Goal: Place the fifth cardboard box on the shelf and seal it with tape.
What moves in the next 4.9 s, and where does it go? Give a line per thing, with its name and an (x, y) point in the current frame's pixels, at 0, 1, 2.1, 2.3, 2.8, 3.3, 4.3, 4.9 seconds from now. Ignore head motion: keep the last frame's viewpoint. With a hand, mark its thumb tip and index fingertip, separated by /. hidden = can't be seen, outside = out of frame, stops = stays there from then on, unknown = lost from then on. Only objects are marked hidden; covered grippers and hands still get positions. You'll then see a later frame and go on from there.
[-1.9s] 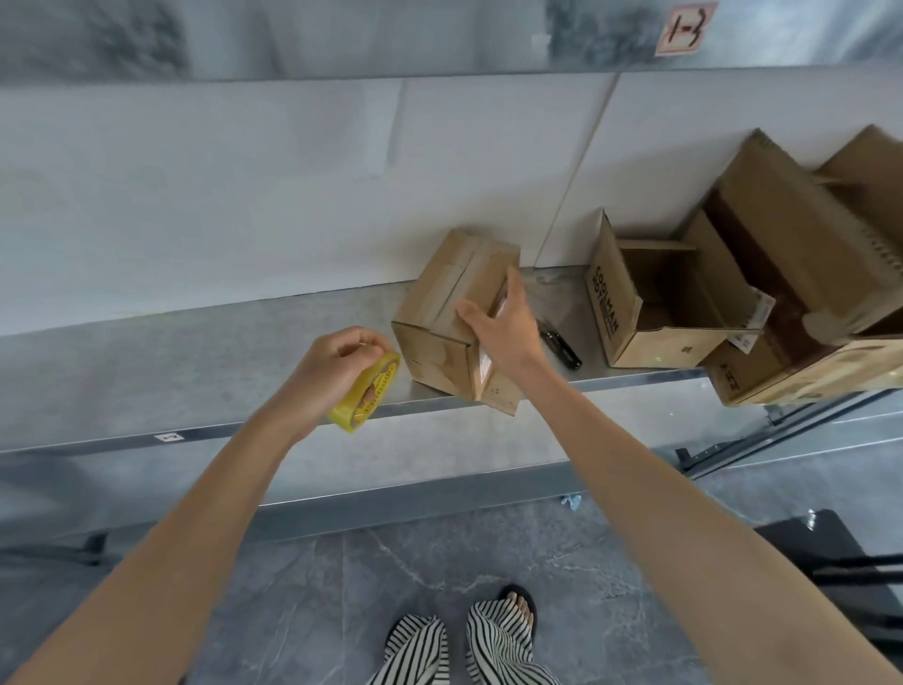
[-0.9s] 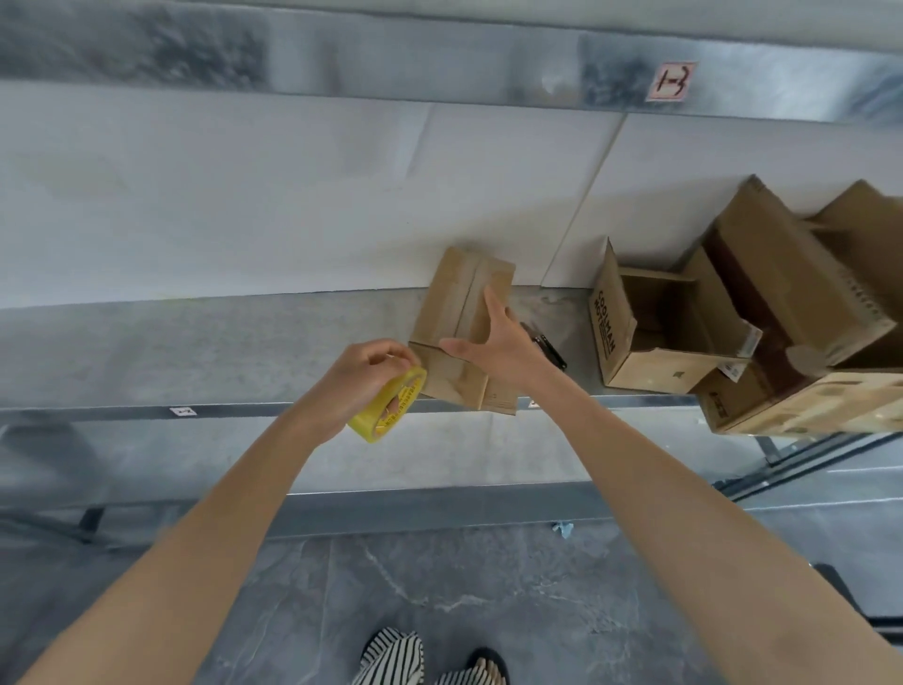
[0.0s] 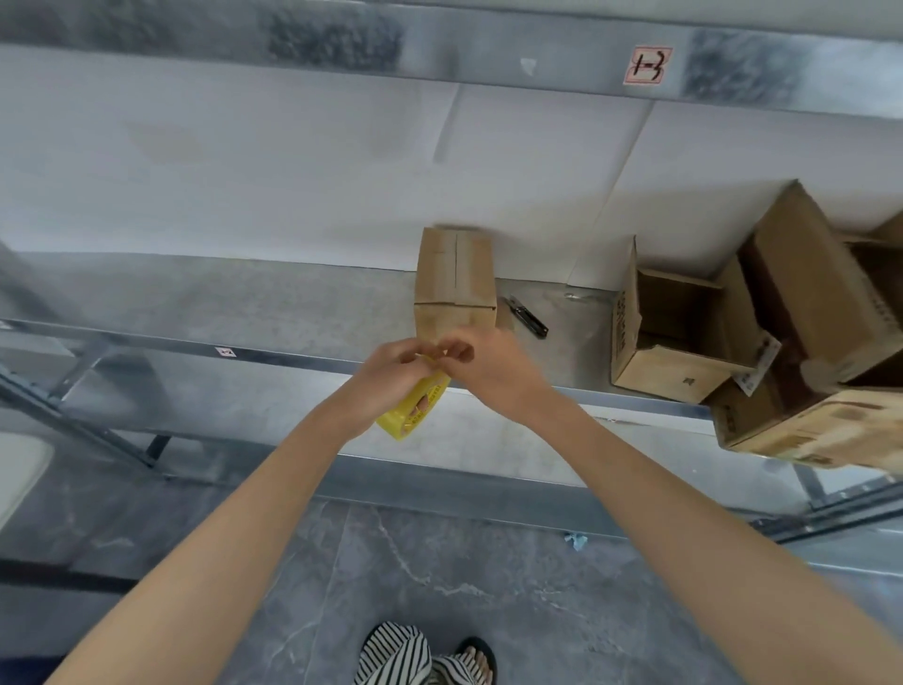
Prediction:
yellow tape roll: (413, 404) (363, 344) (349, 308) (359, 318) (398, 335) (399, 342) (414, 362) (392, 359)
black thread snips: (526, 318) (526, 318) (526, 318) (526, 318) (526, 318) (534, 274) (392, 220) (371, 239)
left hand: (434, 365)/(449, 362) (379, 331)/(361, 363) (383, 277)/(338, 300) (392, 287)/(347, 307) (413, 315)/(381, 338) (412, 321)/(380, 346) (446, 350)/(454, 349) (440, 345)/(441, 356)
right hand: (435, 358)/(434, 363) (455, 301)/(462, 310) (525, 298)/(529, 303) (524, 305)/(528, 316) (507, 326)/(499, 337) (523, 313)/(537, 309) (476, 273)/(466, 275) (480, 268)/(480, 275)

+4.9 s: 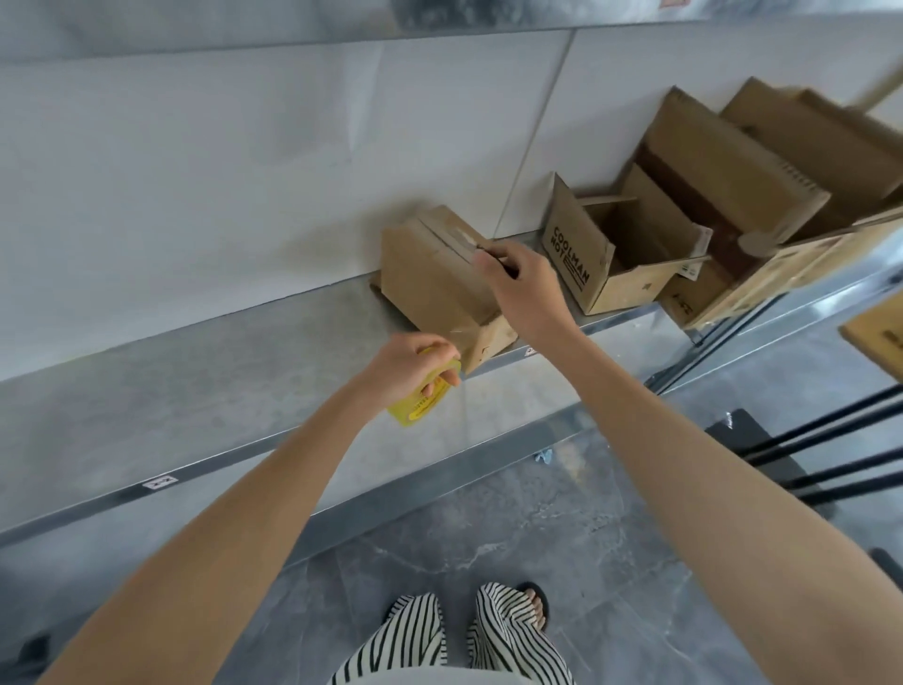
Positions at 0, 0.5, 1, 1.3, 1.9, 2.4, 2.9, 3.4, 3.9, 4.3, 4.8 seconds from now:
small cardboard box marked 10: (444, 282) (450, 290) (450, 290) (450, 290) (438, 296) (452, 300) (444, 303) (431, 296) (431, 296) (440, 299) (436, 303)
yellow tape roll: (425, 387) (438, 400) (433, 402) (419, 405) (401, 404) (398, 370) (290, 376) (290, 394) (301, 398) stops
black thread snips: (501, 263) (499, 384) (482, 375) (507, 374) (457, 264) (463, 259) (465, 264) (503, 251) (510, 306) (571, 308) (571, 308)
left hand: (453, 348)/(460, 359) (458, 362)/(471, 370) (454, 363)/(467, 371) (440, 364)/(451, 372) (439, 382)/(440, 386) (412, 360)/(425, 375) (322, 362)/(311, 328) (347, 366)/(339, 348) (387, 329)/(400, 340) (402, 335)/(408, 349) (424, 295)/(405, 273)
right hand: (476, 252)/(473, 259) (494, 380)/(496, 400) (479, 367)/(482, 393) (499, 373)/(506, 388) (437, 289)/(468, 264) (445, 286)/(464, 254) (436, 291)/(458, 262) (492, 255)/(489, 266) (505, 295)/(506, 282) (467, 293)/(457, 265) (479, 281)/(452, 271)

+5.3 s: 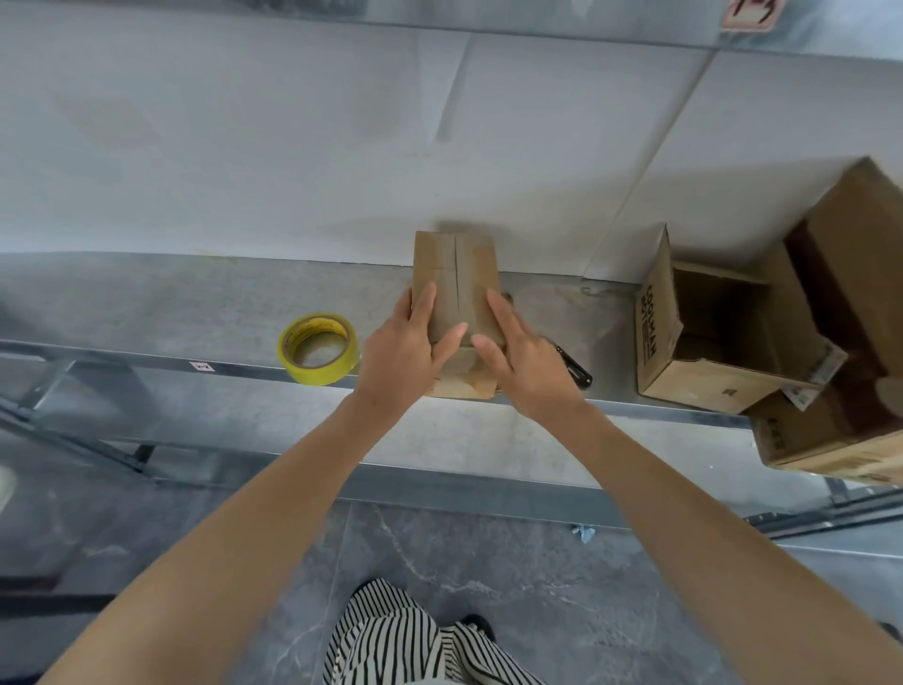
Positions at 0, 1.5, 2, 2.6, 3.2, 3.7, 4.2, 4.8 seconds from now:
small cardboard box marked 10: (456, 314) (458, 311) (457, 311) (461, 297) (444, 289) (435, 279) stops
yellow tape roll: (319, 349) (319, 349) (319, 349) (319, 349) (319, 349) (319, 349) (319, 349) (318, 329)
left hand: (455, 325)/(425, 284) (445, 317)/(426, 293) (432, 320)/(441, 311) (439, 311)/(422, 244) (418, 317)/(391, 252) (410, 306)/(392, 255) (375, 329)/(354, 269) (320, 348)/(324, 349)
right hand: (475, 336)/(488, 291) (469, 313)/(492, 284) (476, 325)/(493, 291) (459, 326)/(504, 250) (465, 322)/(481, 253) (435, 313)/(432, 251) (430, 301)/(445, 241) (411, 289)/(419, 218)

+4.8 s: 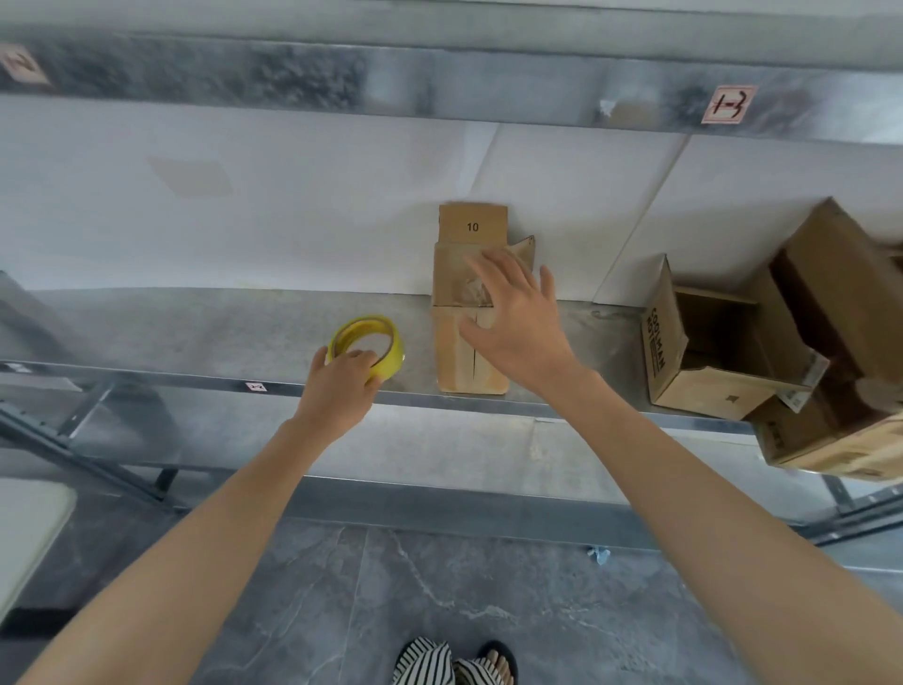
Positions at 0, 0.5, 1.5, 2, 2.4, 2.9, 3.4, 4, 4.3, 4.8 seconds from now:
small cardboard box marked 10: (471, 305) (477, 307) (477, 307) (477, 307) (477, 307) (474, 303) (479, 302) (502, 299) (499, 303) (483, 304)
yellow tape roll: (365, 350) (388, 279) (384, 318) (365, 319) (380, 312) (407, 326) (412, 331) (441, 355) (421, 347) (427, 363)
black thread snips: (589, 377) (589, 377) (589, 377) (589, 377) (589, 377) (589, 377) (577, 361) (484, 246) (474, 256) (476, 298)
left hand: (372, 366)/(373, 367) (401, 310)/(386, 321) (392, 284)/(352, 320) (379, 287)/(342, 318) (393, 288)/(361, 312) (418, 315)/(393, 337) (420, 318)/(398, 341) (452, 334)/(460, 322) (441, 329)/(456, 336) (453, 338)/(466, 338)
right hand: (461, 312)/(467, 254) (428, 291)/(422, 272) (537, 255)/(531, 257) (561, 290)/(562, 290) (562, 298)/(563, 298) (523, 298)/(516, 310) (576, 369)/(592, 367) (479, 253)/(487, 261) (484, 262)/(493, 268) (494, 297)/(499, 290)

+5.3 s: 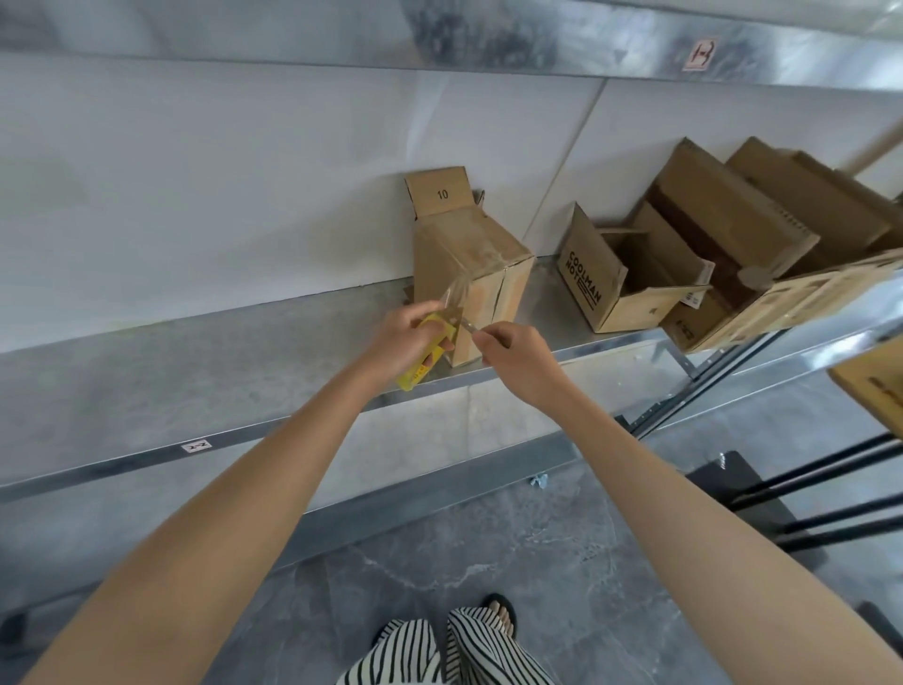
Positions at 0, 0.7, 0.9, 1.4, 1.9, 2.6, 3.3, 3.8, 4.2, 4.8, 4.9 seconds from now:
small cardboard box marked 10: (468, 274) (468, 274) (468, 274) (457, 276) (468, 274) (484, 272) (482, 269) (481, 269) (468, 270) (427, 290) (422, 290)
yellow tape roll: (426, 352) (424, 350) (430, 330) (396, 337) (330, 360) (338, 374) stops
black thread snips: (477, 332) (504, 324) (519, 272) (501, 234) (519, 239) (535, 243) (522, 320) (517, 345) stops
left hand: (442, 323)/(455, 310) (446, 327)/(462, 325) (452, 326)/(457, 314) (407, 321)/(420, 323) (362, 366)/(347, 329) (443, 288)/(446, 295) (467, 267)/(461, 250) (468, 268)/(456, 241) (452, 272)/(435, 232) (427, 261)/(389, 233) (425, 258)/(379, 229)
right hand: (476, 330)/(471, 345) (497, 326)/(498, 338) (504, 279)/(512, 281) (485, 241)/(495, 225) (490, 245)/(494, 236) (502, 248)/(514, 244) (514, 329)/(518, 328) (528, 308)/(511, 296) (504, 239)/(491, 221) (451, 254)/(446, 229) (439, 247)/(441, 228)

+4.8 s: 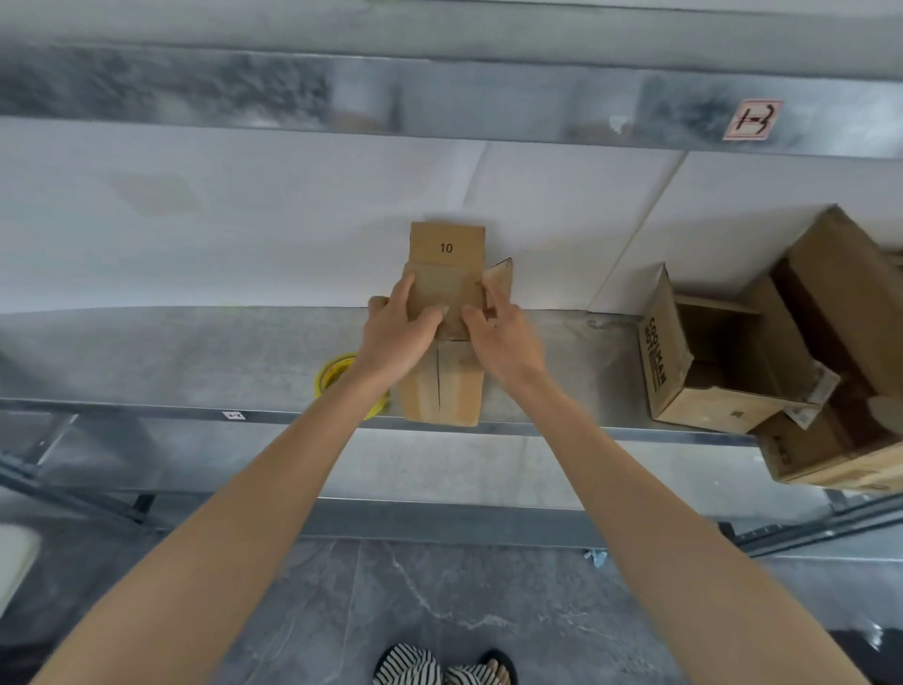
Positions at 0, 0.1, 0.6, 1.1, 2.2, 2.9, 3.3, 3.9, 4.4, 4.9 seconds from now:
small cardboard box marked 10: (444, 331) (441, 329) (439, 331) (440, 331) (442, 334) (444, 346) (453, 384) (479, 368) (610, 338) (626, 349)
left hand: (436, 305)/(417, 269) (437, 300)/(410, 264) (409, 284)/(412, 266) (440, 343)/(410, 274) (419, 308)/(406, 278) (396, 341)/(387, 272) (432, 356)/(404, 316) (406, 357)/(409, 321) (496, 348)/(494, 321) (505, 346)/(504, 324)
right hand: (465, 302)/(477, 274) (452, 293)/(473, 272) (473, 294)/(473, 276) (447, 337)/(468, 284) (468, 310)/(473, 283) (494, 327)/(511, 290) (485, 384)/(507, 323) (537, 387)/(555, 321) (669, 359)/(695, 294) (682, 360)/(702, 302)

